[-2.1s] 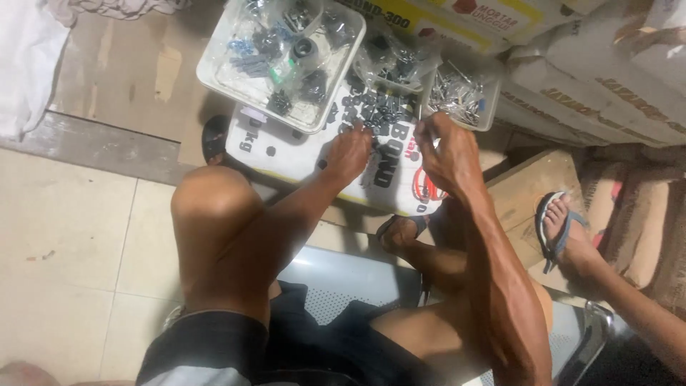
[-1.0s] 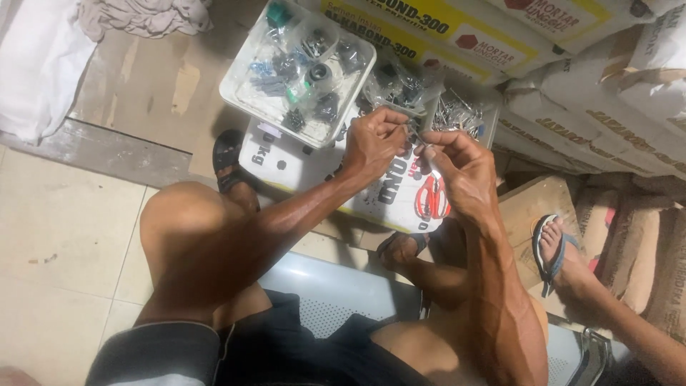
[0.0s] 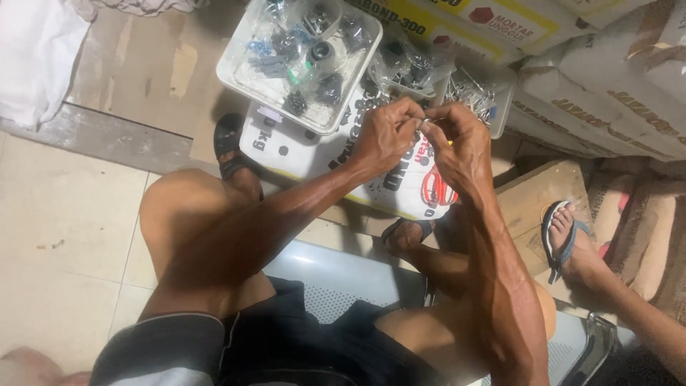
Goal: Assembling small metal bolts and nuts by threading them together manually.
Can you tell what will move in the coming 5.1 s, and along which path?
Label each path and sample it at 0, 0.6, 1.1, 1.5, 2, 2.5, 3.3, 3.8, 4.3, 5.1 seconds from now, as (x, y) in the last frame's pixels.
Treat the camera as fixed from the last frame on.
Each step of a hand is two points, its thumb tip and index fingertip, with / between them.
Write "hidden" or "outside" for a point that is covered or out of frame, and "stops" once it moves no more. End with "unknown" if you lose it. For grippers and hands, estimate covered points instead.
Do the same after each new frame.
silver metal bolt: hidden hidden hidden (430, 135) (430, 134) (447, 107) (423, 121) (415, 121) (409, 118) hidden
left hand: (412, 122)/(423, 121) (360, 167)/(361, 168) (349, 154)/(346, 148) (360, 135)/(362, 134) (367, 125)/(370, 127) (395, 119)/(397, 109) (400, 104)/(405, 100) (404, 111)/(411, 106) (392, 123)/(395, 110) (356, 150)/(356, 146)
right hand: (428, 123)/(427, 115) (431, 144)/(433, 129) (429, 159)/(428, 155) (431, 148)/(423, 146) (437, 136)/(430, 132) (446, 138)/(449, 125) (435, 129)/(432, 120) (423, 127)/(422, 119) (406, 130)/(410, 125) (433, 158)/(428, 145)

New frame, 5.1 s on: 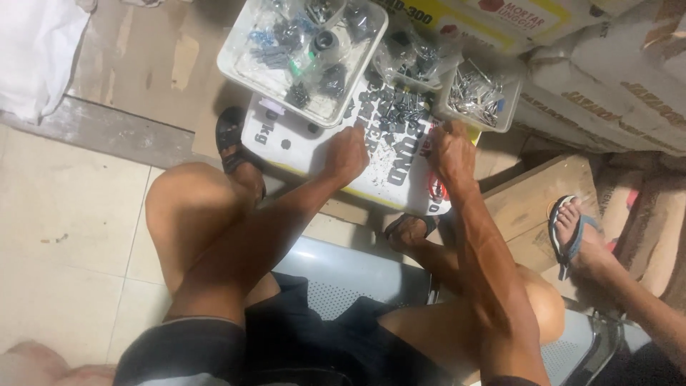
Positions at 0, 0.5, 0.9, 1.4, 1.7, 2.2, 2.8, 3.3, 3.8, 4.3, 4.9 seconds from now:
silver metal bolt: hidden (442, 125) (478, 129) (465, 144) (462, 130) (455, 100) (443, 111) (432, 106) (431, 102) (427, 100) hidden
small black nut: hidden hidden hidden hidden (439, 110) (448, 107) (423, 90) (426, 93) (427, 97) (424, 100) hidden
left hand: (358, 143)/(358, 139) (371, 114)/(375, 111) (372, 109)/(374, 108) (383, 112)/(387, 113) (432, 107)/(433, 107) (444, 115)/(448, 99) (420, 89)/(417, 80) (421, 92)/(420, 84) (419, 93)/(422, 86) (419, 101)/(426, 98) (369, 164)/(368, 161)
right hand: (437, 151)/(431, 138) (446, 157)/(443, 147) (472, 158)/(473, 159) (474, 151)/(473, 145) (481, 135)/(474, 125) (456, 108)/(458, 102) (444, 126)/(444, 105) (444, 121)/(439, 104) (441, 115)/(440, 102) (425, 107)/(427, 99) (430, 135)/(430, 130)

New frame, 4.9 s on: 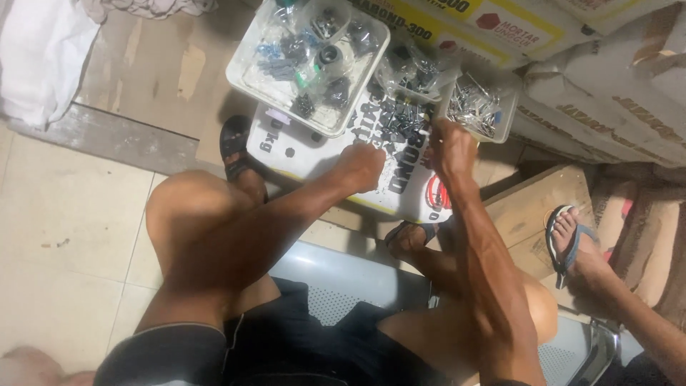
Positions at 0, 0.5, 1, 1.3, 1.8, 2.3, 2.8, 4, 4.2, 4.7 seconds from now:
silver metal bolt: hidden hidden (471, 139) (478, 153) (459, 146) (434, 140) (429, 138) hidden hidden hidden
small black nut: hidden hidden hidden hidden hidden (414, 120) (427, 136) hidden hidden hidden
left hand: (373, 172)/(371, 169) (352, 169)/(351, 171) (386, 158)/(385, 155) (385, 156)/(384, 160) (385, 156)/(386, 161) (409, 119)/(409, 111) (424, 132)/(431, 127) (357, 184)/(352, 185) (359, 173)/(354, 177) (371, 137)/(366, 115)
right hand: (432, 144)/(431, 139) (434, 156)/(431, 152) (464, 167)/(464, 163) (489, 163)/(488, 158) (470, 151)/(469, 147) (449, 151)/(442, 143) (443, 143)/(436, 138) (441, 162)/(439, 149) (437, 162)/(434, 153) (433, 162)/(431, 157)

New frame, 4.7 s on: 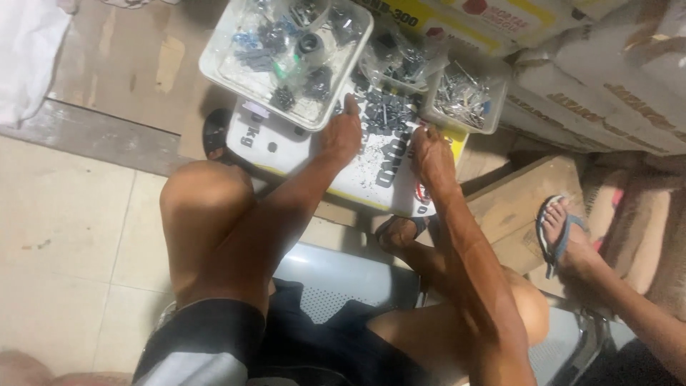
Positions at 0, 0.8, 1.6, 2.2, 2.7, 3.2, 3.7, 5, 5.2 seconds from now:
small black nut: hidden (384, 113) (410, 109) (416, 118) (411, 126) hidden hidden hidden hidden
silver metal bolt: hidden hidden hidden hidden hidden hidden hidden (425, 127) (439, 116)
small black nut: hidden hidden hidden hidden hidden hidden hidden (420, 126) (408, 103)
left hand: (355, 127)/(349, 104) (383, 113)/(387, 113) (408, 107)/(404, 102) (414, 113)/(420, 108) (396, 147)/(392, 137) (355, 194)/(351, 196) (353, 205)/(353, 201) (414, 129)/(419, 122) (406, 98)/(409, 96)
right hand: (421, 153)/(419, 148) (430, 137)/(424, 131) (438, 130)/(437, 119) (425, 124)/(423, 115) (414, 147)/(417, 133) (435, 137)/(430, 136) (424, 153)/(421, 154) (431, 136)/(428, 131) (454, 121)/(450, 117)

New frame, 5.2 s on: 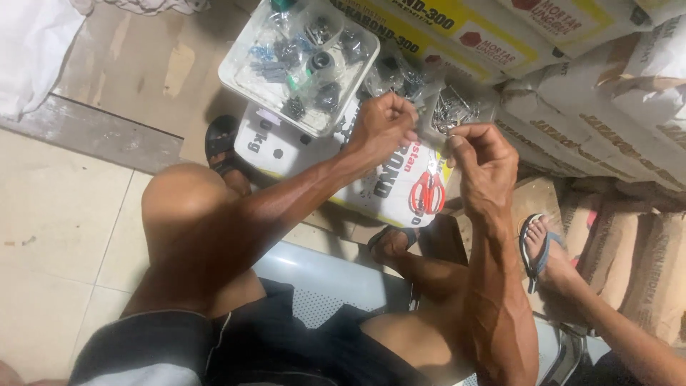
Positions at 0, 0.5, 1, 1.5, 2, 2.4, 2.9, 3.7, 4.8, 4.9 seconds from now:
silver metal bolt: (443, 133) (426, 136) (418, 135) (408, 140) hidden hidden hidden hidden hidden hidden
small black nut: (414, 120) (418, 125) (416, 134) hidden hidden hidden hidden hidden hidden hidden
silver metal bolt: hidden hidden hidden hidden hidden (420, 129) (432, 143) (430, 132) (421, 146) (415, 145)
small black nut: hidden hidden hidden hidden hidden (402, 150) (430, 134) (426, 127) (414, 139) hidden
left hand: (412, 116)/(415, 114) (416, 123)/(417, 120) (409, 133)/(416, 134) (401, 205)/(393, 206) (391, 212)/(384, 212) (405, 160)/(406, 153) (433, 128)/(436, 128) (418, 122)/(423, 122) (414, 144)/(419, 146) (402, 138)/(403, 137)
right hand: (455, 138)/(452, 135) (437, 142)/(434, 140) (428, 136)/(424, 134) (403, 145)/(408, 138) (413, 144)/(411, 142) (428, 129)/(424, 133) (431, 145)/(434, 144) (436, 135)/(438, 130) (424, 146)/(422, 148) (420, 147)/(418, 147)

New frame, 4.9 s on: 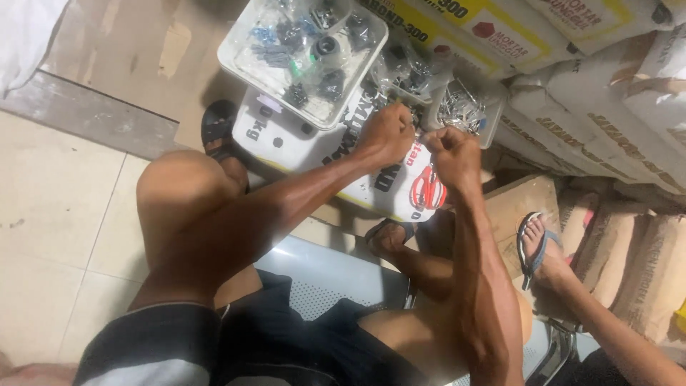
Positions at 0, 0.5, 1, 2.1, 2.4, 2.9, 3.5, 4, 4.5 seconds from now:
silver metal bolt: (422, 136) hidden hidden hidden hidden (441, 122) (447, 116) (438, 127) (440, 114)
small black nut: hidden hidden hidden hidden hidden (435, 118) (427, 104) (436, 126) (438, 114)
left hand: (409, 129)/(410, 128) (401, 124)/(403, 125) (403, 100)/(405, 106) (410, 95)/(414, 95) (411, 96)/(414, 98) (438, 115)/(435, 122) (430, 104)/(430, 107) (432, 122)/(437, 129) (434, 112)/(439, 113)
right hand: (428, 138)/(426, 138) (421, 148)/(419, 148) (394, 149)/(392, 142) (383, 147)/(385, 151) (381, 141)/(383, 145) (445, 121)/(439, 118) (456, 128)/(446, 122) (447, 132)/(441, 132) (442, 120)/(447, 102)

